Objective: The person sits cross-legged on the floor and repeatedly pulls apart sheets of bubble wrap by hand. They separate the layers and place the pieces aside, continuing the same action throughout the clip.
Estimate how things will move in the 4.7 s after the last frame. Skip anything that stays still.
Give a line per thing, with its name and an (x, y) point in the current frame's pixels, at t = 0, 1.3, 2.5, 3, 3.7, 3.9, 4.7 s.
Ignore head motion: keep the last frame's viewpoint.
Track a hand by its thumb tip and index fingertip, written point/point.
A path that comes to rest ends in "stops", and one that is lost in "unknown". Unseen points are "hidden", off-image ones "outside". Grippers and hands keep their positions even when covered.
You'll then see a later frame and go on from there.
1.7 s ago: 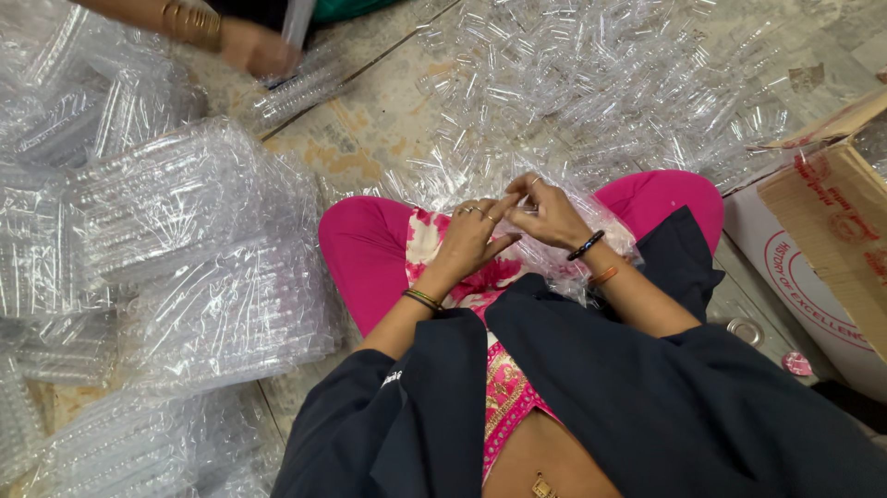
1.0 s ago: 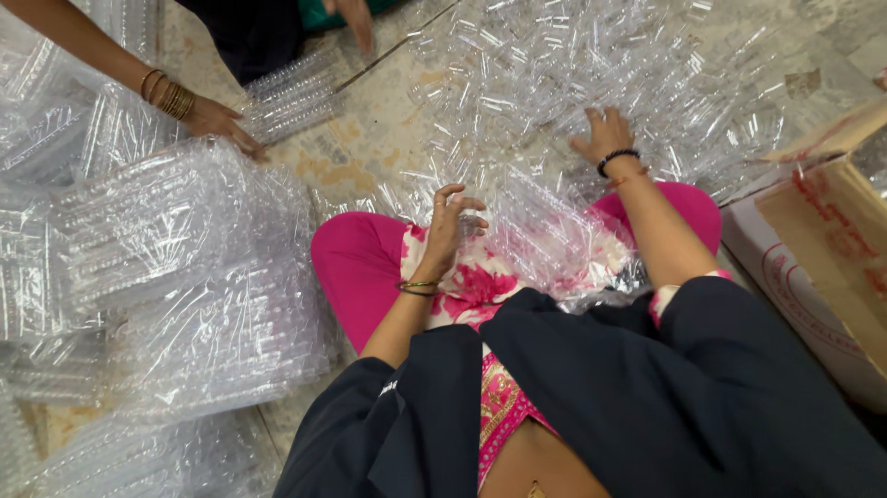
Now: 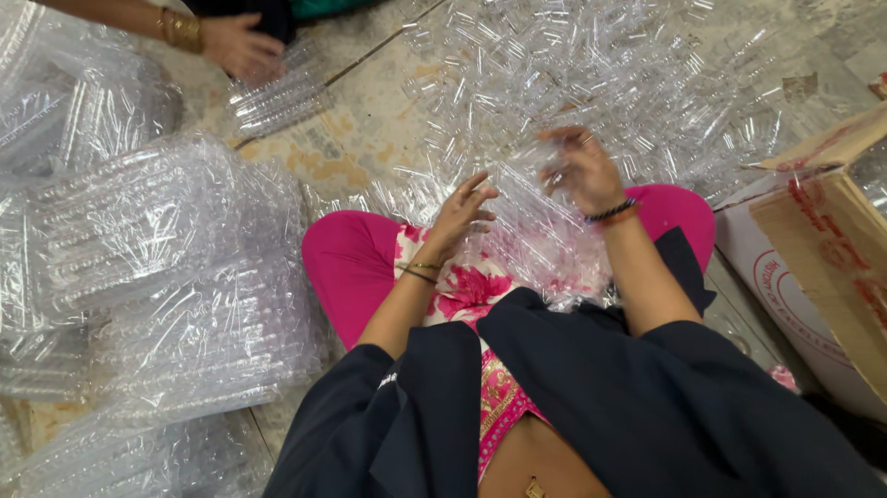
stack of clear plastic pieces: (553, 155) (499, 221) (518, 210) (515, 198) (504, 210) (500, 213) (504, 226)
left hand: (483, 192)/(488, 179) (489, 239)/(485, 204) (518, 229)/(506, 186) (503, 197)/(500, 180) (496, 192)/(496, 187) (491, 196)/(491, 192) (513, 234)/(502, 190)
right hand: (562, 156)/(554, 134) (525, 231)/(514, 213) (519, 221)/(522, 193) (533, 208)/(552, 174) (515, 220)/(540, 193) (512, 224)/(535, 197) (516, 220)/(515, 199)

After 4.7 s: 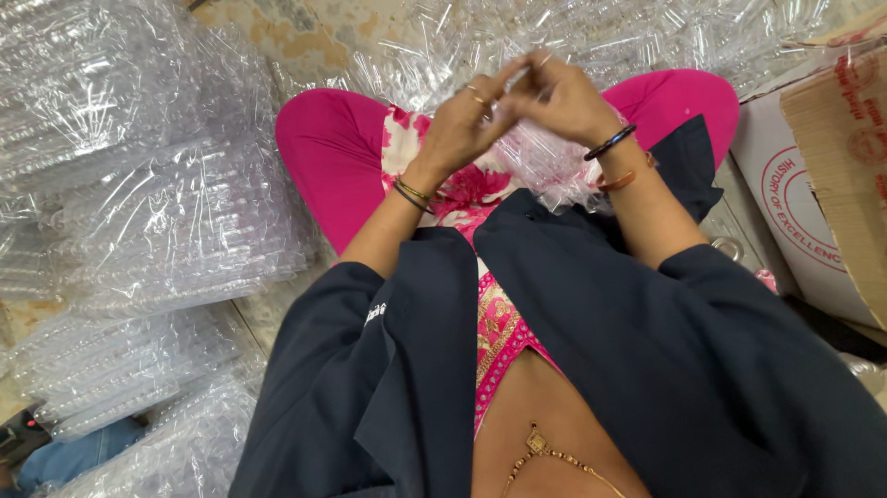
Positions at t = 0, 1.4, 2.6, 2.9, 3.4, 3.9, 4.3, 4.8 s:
stack of clear plastic pieces: (504, 100) (485, 82) (482, 91) (497, 132) (450, 181) (473, 187) stops
small clear plastic pieces: hidden hidden hidden hidden hidden hidden (501, 27) (517, 46)
left hand: (513, 114)/(504, 53) (494, 82)/(472, 41) (489, 82)/(469, 47) (514, 156)/(506, 77) (516, 191)/(525, 158) (466, 94)/(468, 79) (476, 31)/(488, 13) (496, 46)/(520, 22)
right hand: (518, 94)/(518, 69) (529, 71)/(510, 72) (521, 91)/(521, 60) (518, 126)/(516, 98) outside unknown

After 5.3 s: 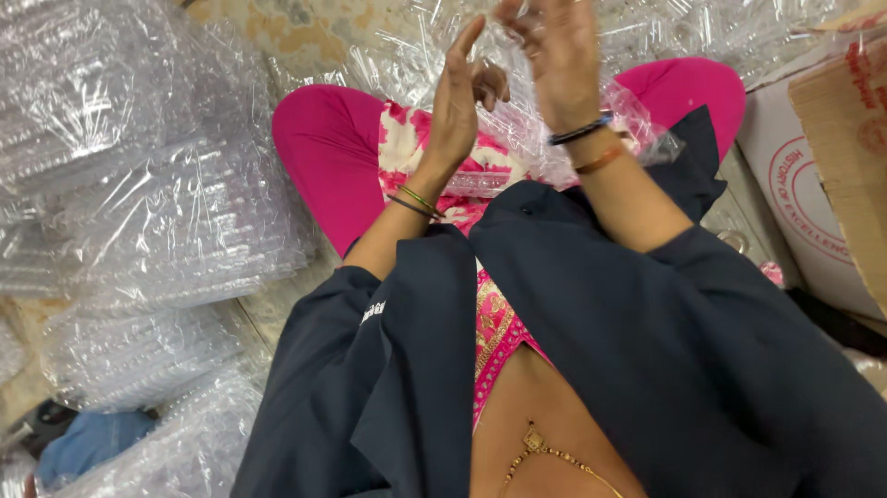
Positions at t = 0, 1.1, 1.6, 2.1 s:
stack of clear plastic pieces: (475, 181) (475, 181) (482, 162) (488, 158)
small clear plastic pieces: (521, 19) (519, 97) (511, 122) (504, 143)
left hand: (446, 60)/(474, 19) (505, 118)/(501, 90) (501, 168)/(507, 130) (498, 178)/(504, 126)
right hand: (549, 7)/(522, 1) (544, 68)/(524, 79) (565, 109)/(562, 103) (498, 144)/(506, 115)

